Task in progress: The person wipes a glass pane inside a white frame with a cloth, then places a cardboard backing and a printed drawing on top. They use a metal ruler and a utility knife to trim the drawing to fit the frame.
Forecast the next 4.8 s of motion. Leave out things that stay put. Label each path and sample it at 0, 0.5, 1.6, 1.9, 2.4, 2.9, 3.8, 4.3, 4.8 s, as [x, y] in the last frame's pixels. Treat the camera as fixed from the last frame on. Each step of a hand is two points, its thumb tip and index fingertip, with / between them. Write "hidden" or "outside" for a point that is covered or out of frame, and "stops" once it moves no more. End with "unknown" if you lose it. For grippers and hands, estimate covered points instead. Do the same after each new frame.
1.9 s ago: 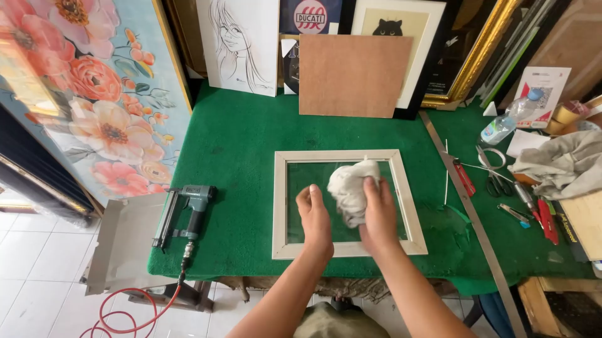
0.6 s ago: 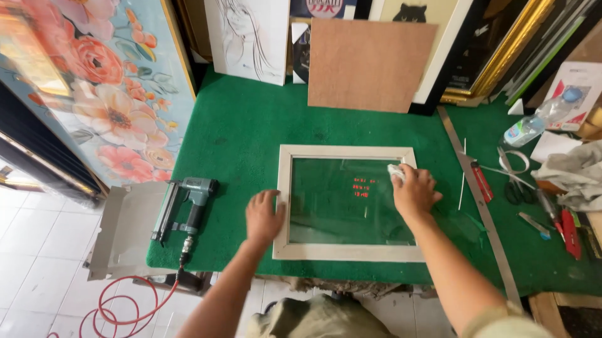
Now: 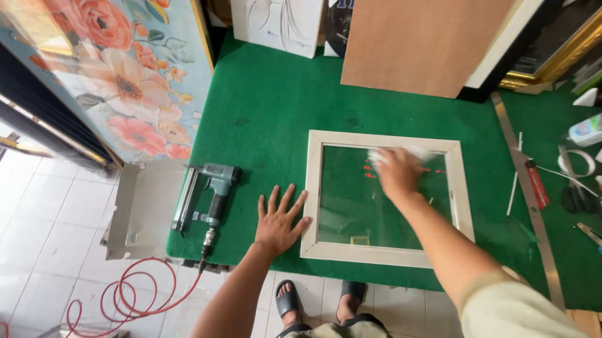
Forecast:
small white cloth: [395, 155] [368, 217] [484, 258] [498, 239] [384, 195] [396, 133] [397, 166] [380, 178] [374, 190]
left hand: [309, 218]/[306, 193] [310, 219]/[307, 192] [322, 208]/[310, 183] [340, 192]/[328, 167] [340, 195]/[334, 169] [340, 194]/[333, 170] [338, 194]/[334, 169] stops
right hand: [380, 162]/[380, 149] [366, 248]/[361, 244] [485, 251]/[492, 247] [501, 232]/[511, 230] [358, 208]/[350, 196] [375, 141]/[375, 131] [379, 180]/[373, 171] [366, 195]/[357, 194] [353, 213]/[348, 205]

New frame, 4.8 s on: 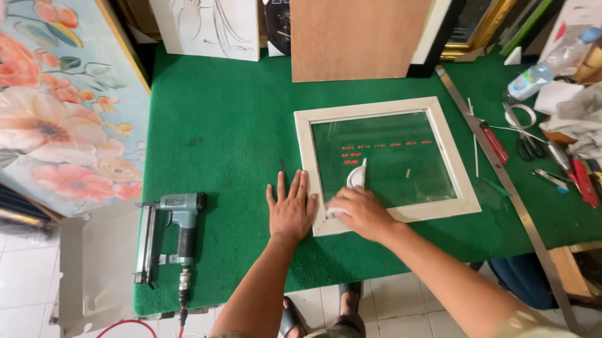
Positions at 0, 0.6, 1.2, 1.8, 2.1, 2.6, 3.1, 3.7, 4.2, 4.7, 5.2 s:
small white cloth: [352, 186] [364, 158] [351, 144] [369, 161] [366, 136] [353, 124] [340, 116] [337, 115] [347, 184] [523, 191] [350, 246]
left hand: [314, 196]/[304, 173] [316, 195]/[305, 170] [316, 196]/[306, 172] [317, 195]/[306, 171] [324, 197]/[302, 170] [325, 196]/[305, 170] [326, 197]/[305, 172] [328, 196]/[305, 171] [312, 189]/[303, 171] [313, 189]/[305, 173] [312, 194]/[303, 176]
right hand: [336, 214]/[329, 208] [344, 178]/[338, 170] [336, 168]/[332, 163] [356, 188]/[348, 183] [357, 153]/[350, 144] [337, 134]/[332, 129] [322, 129]/[318, 124] [318, 130]/[314, 121] [334, 220]/[330, 212] [511, 201]/[509, 190] [346, 234]/[343, 224]

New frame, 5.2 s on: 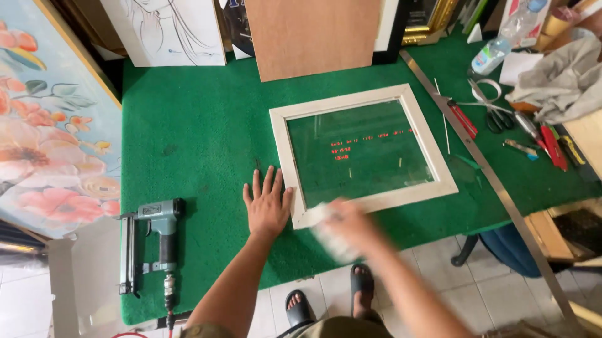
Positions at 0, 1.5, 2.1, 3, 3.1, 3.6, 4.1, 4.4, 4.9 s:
small white cloth: [331, 235] [410, 106] [318, 150] [438, 149] [421, 162] [377, 115] [329, 149] [321, 144] [324, 149]
left hand: [290, 189]/[281, 173] [295, 178]/[287, 154] [290, 177]/[286, 154] stops
right hand: [326, 224]/[323, 214] [392, 107]/[394, 103] [298, 167]/[300, 161] [435, 153]/[441, 147] [422, 159]/[427, 152] [371, 123]/[375, 114] [316, 162]/[312, 157] [308, 156]/[305, 153] [312, 162]/[310, 159]

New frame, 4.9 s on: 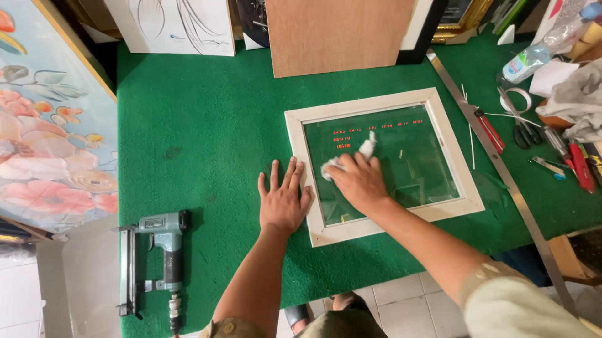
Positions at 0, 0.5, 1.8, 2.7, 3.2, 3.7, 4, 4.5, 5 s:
small white cloth: [346, 161] [360, 165] [350, 146] [367, 195] [442, 123] [330, 118] [346, 164] [472, 191] [351, 201]
right hand: [332, 175]/[330, 171] [343, 181]/[340, 177] [329, 160]/[332, 155] [358, 207]/[358, 201] [429, 125]/[432, 123] [307, 127]/[309, 128] [324, 184]/[323, 183] [465, 203]/[454, 201] [329, 225]/[328, 216]

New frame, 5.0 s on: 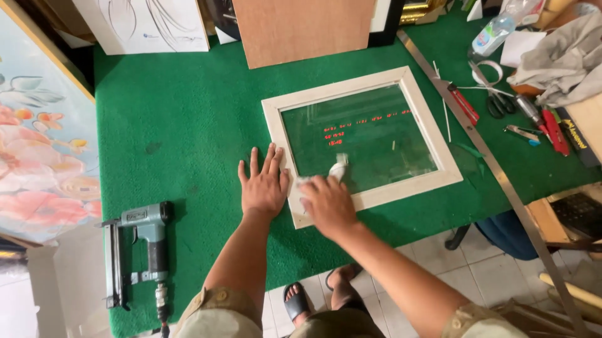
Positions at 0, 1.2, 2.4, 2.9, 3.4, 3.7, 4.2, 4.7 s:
small white cloth: [325, 177] [344, 181] [313, 100] [421, 146] [424, 153] [537, 164] [526, 137] [526, 137]
left hand: [285, 173]/[280, 150] [283, 172]/[279, 150] [281, 171]/[275, 146] [282, 172]/[276, 148] [281, 170]/[275, 148] [285, 172]/[276, 149] [422, 143]/[423, 140] [420, 96]/[446, 120]
right hand: [305, 203]/[303, 194] [337, 188]/[337, 189] [293, 106]/[298, 104] [409, 137]/[415, 138] [410, 159]/[414, 155] [553, 145]/[552, 150] [536, 80]/[544, 95] [487, 19]/[509, 13]

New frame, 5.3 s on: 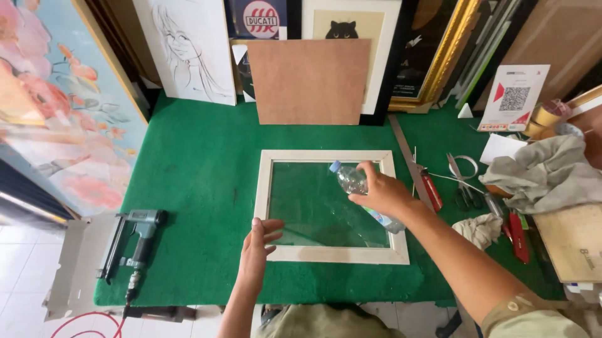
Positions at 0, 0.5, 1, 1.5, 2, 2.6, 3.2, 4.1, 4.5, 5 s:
small white cloth: [478, 230] [478, 230] [478, 230] [478, 230] [478, 230] [468, 229] [377, 209] [324, 182] [358, 167] [285, 192]
plastic water bottle with blue cap: [365, 194] [355, 213] [358, 213] [367, 192] [481, 122] stops
left hand: [253, 221]/[283, 224] [223, 228]/[255, 231] [248, 218]/[276, 226] [263, 210]/[290, 218] [335, 199]/[357, 215] [375, 202]/[392, 219] [361, 200]/[373, 214] [256, 205]/[259, 187] stops
right hand: [352, 197]/[360, 173] [346, 218]/[352, 195] [351, 221]/[348, 197] [357, 199]/[363, 177] [474, 121]/[502, 113] [455, 230]/[471, 207] [375, 219]/[380, 202] [313, 184]/[317, 181] [351, 168]/[354, 163] [266, 204]/[268, 206]

